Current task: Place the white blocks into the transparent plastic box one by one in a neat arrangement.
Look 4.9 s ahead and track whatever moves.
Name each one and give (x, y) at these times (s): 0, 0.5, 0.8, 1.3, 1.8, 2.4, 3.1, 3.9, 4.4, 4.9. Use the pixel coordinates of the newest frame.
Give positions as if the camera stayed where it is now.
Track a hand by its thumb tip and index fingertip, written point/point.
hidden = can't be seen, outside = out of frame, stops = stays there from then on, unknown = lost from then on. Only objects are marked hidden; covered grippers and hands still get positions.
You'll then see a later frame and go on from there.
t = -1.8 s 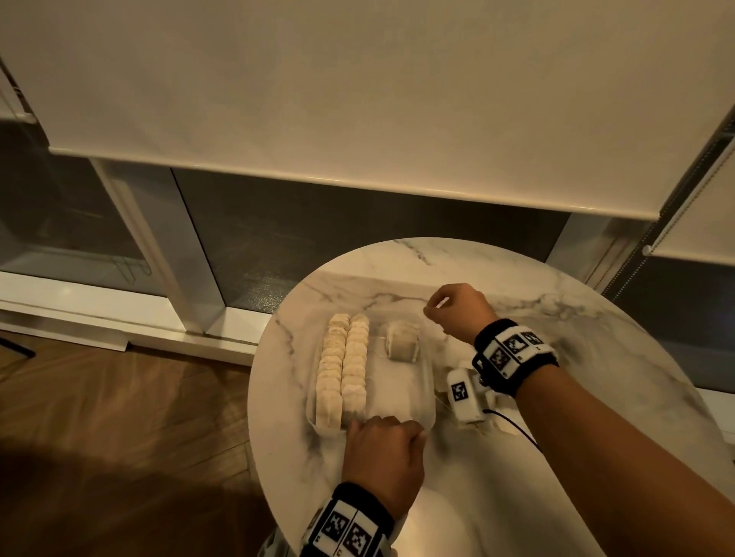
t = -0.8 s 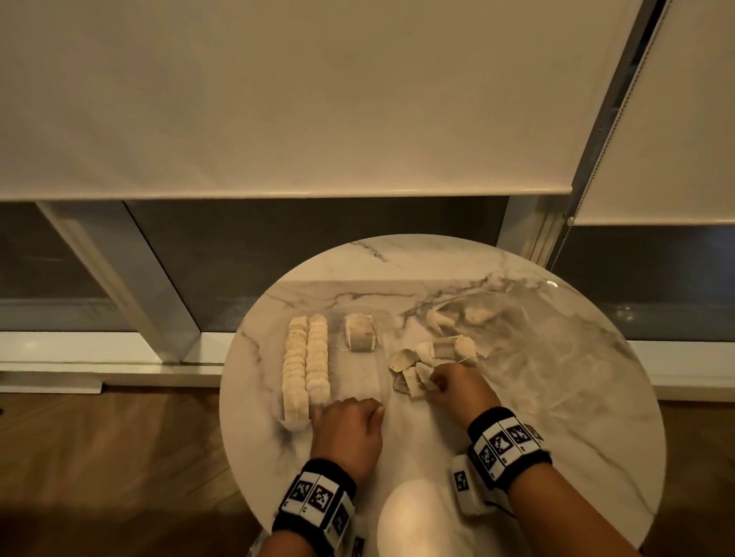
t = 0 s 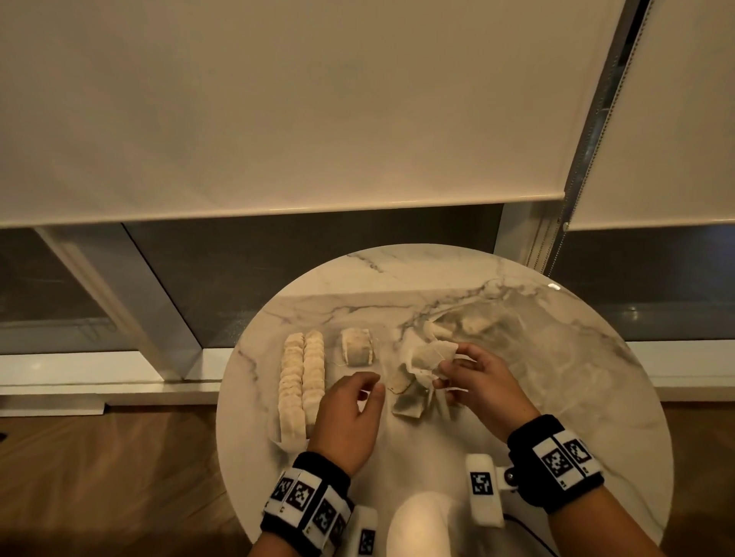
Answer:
white block: (431, 357) (416, 362) (391, 354) (358, 354) (357, 362) (360, 355) stops
white block: (441, 363) (441, 363) (441, 363) (441, 363) (441, 363) (441, 363) (441, 363) (441, 363) (433, 365) (400, 326)
left hand: (381, 383)/(383, 376) (397, 363)/(400, 366) (373, 346)/(374, 347) (358, 358)/(358, 359) (344, 345)/(355, 344) (350, 338)/(355, 329) (364, 367)/(361, 371) (365, 431)/(366, 430) (363, 439)/(366, 436) (365, 436)/(362, 435)
right hand: (441, 365)/(439, 352) (421, 383)/(419, 366) (435, 383)/(435, 369) (429, 391)/(431, 382) (427, 406)/(425, 397) (396, 412)/(389, 387) (381, 422)/(365, 422) (456, 390)/(452, 385) (447, 361)/(438, 345) (401, 318)/(403, 320)

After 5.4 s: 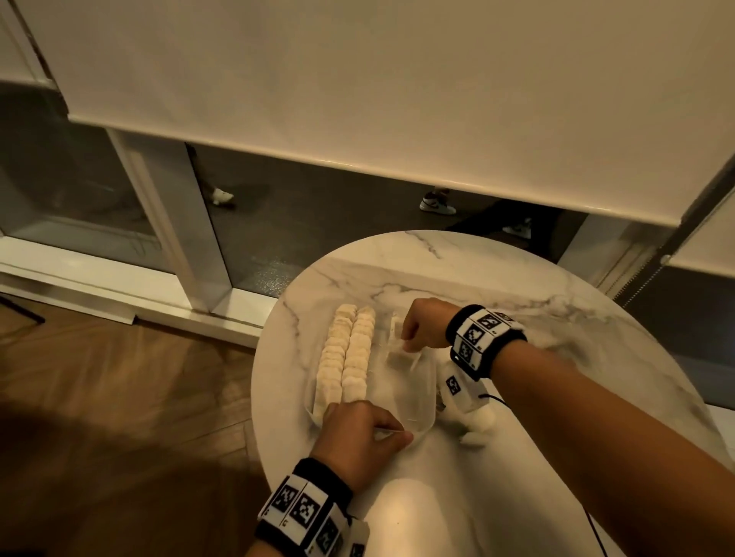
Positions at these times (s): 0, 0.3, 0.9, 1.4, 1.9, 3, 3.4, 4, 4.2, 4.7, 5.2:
white block: hidden hidden hidden hidden (457, 405) (460, 396) (452, 400) (487, 377) (488, 361) (450, 323) (367, 391)
left hand: (414, 428)/(407, 427) (414, 426)/(405, 423) (415, 426)/(407, 425) (415, 430)/(407, 429) (414, 432)/(403, 432) (415, 434)/(404, 434) (414, 433)/(404, 432) (415, 433)/(405, 431) (414, 433)/(407, 436) (416, 432)/(405, 430) (360, 401)/(362, 390)
right hand: (405, 348)/(405, 341) (407, 332)/(410, 332) (419, 324)/(408, 313) (412, 345)/(400, 335) (481, 361)/(470, 354) (455, 412)/(461, 385) (447, 405)/(450, 394) (494, 376)/(487, 372) (495, 358)/(494, 349) (452, 312)/(447, 302) (374, 381)/(372, 379)

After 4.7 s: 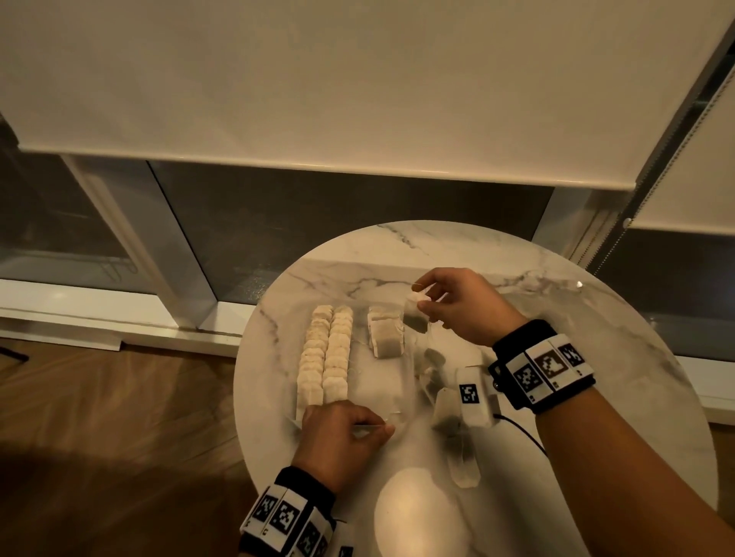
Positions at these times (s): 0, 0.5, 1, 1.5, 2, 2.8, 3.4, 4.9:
white block: (417, 311) (344, 389) (336, 401) stops
white block: (447, 408) (447, 408) (447, 408) (447, 408) (447, 408) (447, 407) (445, 368) (347, 365)
left hand: (396, 422)/(386, 421) (338, 399)/(338, 388) (310, 403)/(297, 380) (311, 401)/(300, 380) (368, 408)/(352, 435) (382, 411)/(366, 421) (346, 398)/(314, 359) (337, 408)/(284, 362)
right hand: (419, 300)/(414, 291) (352, 377)/(349, 376) (345, 392)/(340, 385) (341, 366)/(341, 359) (445, 345)/(445, 347) (451, 405)/(455, 384) (450, 364)/(455, 368) (351, 353)/(348, 350)

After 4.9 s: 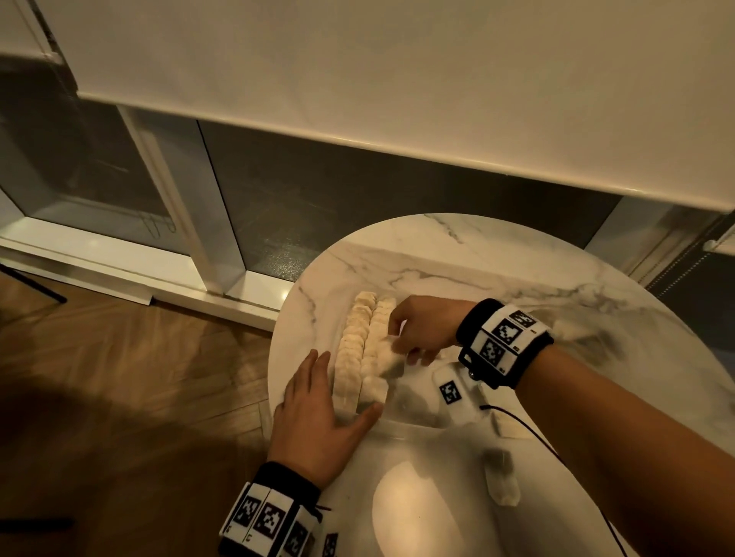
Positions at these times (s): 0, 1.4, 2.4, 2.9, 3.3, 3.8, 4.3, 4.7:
white block: (390, 358) (371, 377) (385, 390) (385, 390) hidden hidden hidden hidden
white block: (502, 478) (502, 478) (502, 478) (500, 489) (501, 421) (449, 396) (395, 382) (374, 393)
left hand: (381, 403)/(326, 346) (378, 402)/(348, 354) (405, 410)/(384, 404) (411, 412)/(390, 398) (429, 407)/(424, 396) (439, 388)/(448, 385) (377, 392)/(367, 389) (374, 399)/(359, 379)
right hand: (396, 347)/(393, 343) (357, 341)/(365, 341) (512, 412)/(514, 408) (492, 474)/(489, 455) (499, 416)/(507, 398) (448, 392)/(452, 387) (403, 366)/(406, 368) (382, 391)/(383, 385)

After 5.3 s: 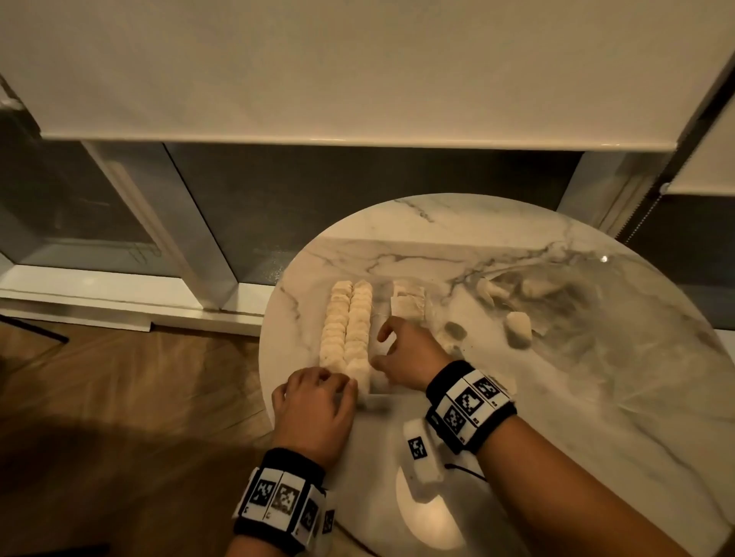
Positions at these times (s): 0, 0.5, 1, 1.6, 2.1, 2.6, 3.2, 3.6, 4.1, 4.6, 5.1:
white block: (490, 383) (490, 383) (488, 381) (487, 333) (374, 308) (386, 313) (380, 295) stops
left hand: (354, 380)/(351, 380) (371, 379)/(363, 374) (406, 393)/(398, 398) (399, 383)/(384, 398) (367, 373)/(350, 351) (365, 374)/(350, 353) (365, 375)/(348, 355) (364, 375)/(349, 355) (364, 375)/(352, 357) (365, 375)/(352, 358) (364, 374)/(346, 355)
right hand: (368, 359)/(377, 340) (486, 344)/(489, 342) (491, 392)/(497, 372) (481, 343)/(493, 331) (384, 299)/(380, 296) (385, 301)/(386, 300) (382, 284)/(376, 278) (382, 280)/(376, 273) (382, 261)/(394, 262) (452, 346)/(462, 339) (448, 363)/(464, 358)

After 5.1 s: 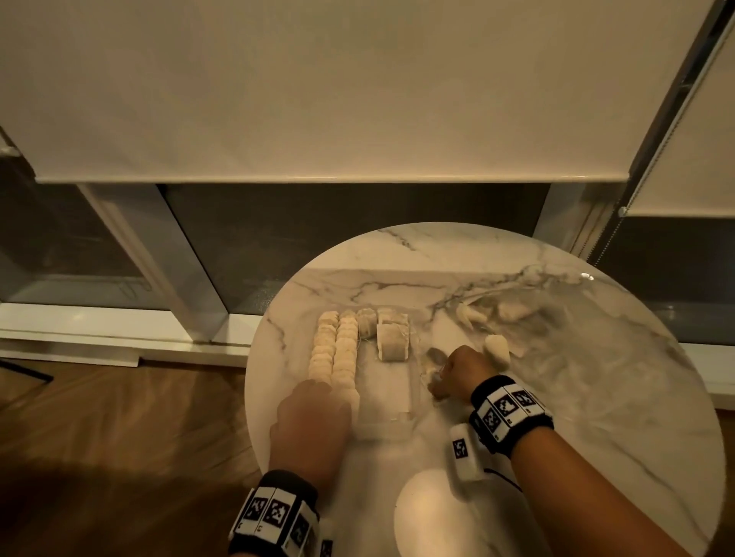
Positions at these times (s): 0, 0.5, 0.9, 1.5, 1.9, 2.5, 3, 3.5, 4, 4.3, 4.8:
white block: (438, 386) (438, 356) (399, 361) (376, 343) (366, 348) (363, 330) stops
left hand: (347, 402)/(329, 384) (348, 399)/(331, 374) (398, 383)/(401, 383) (361, 388)/(351, 371) (353, 402)/(323, 367) (353, 404)/(324, 368) (355, 405)/(326, 368) (356, 405)/(329, 372) (366, 411)/(334, 377) stops
right hand: (430, 388)/(445, 383) (439, 365)/(440, 342) (399, 360)/(401, 355) (383, 330)/(385, 333) (369, 338)/(369, 338) (367, 313)/(366, 305) (365, 309)/(366, 306) (359, 305)/(356, 303) (430, 356)/(442, 347) (431, 377)/(410, 353) (429, 346)/(433, 348)

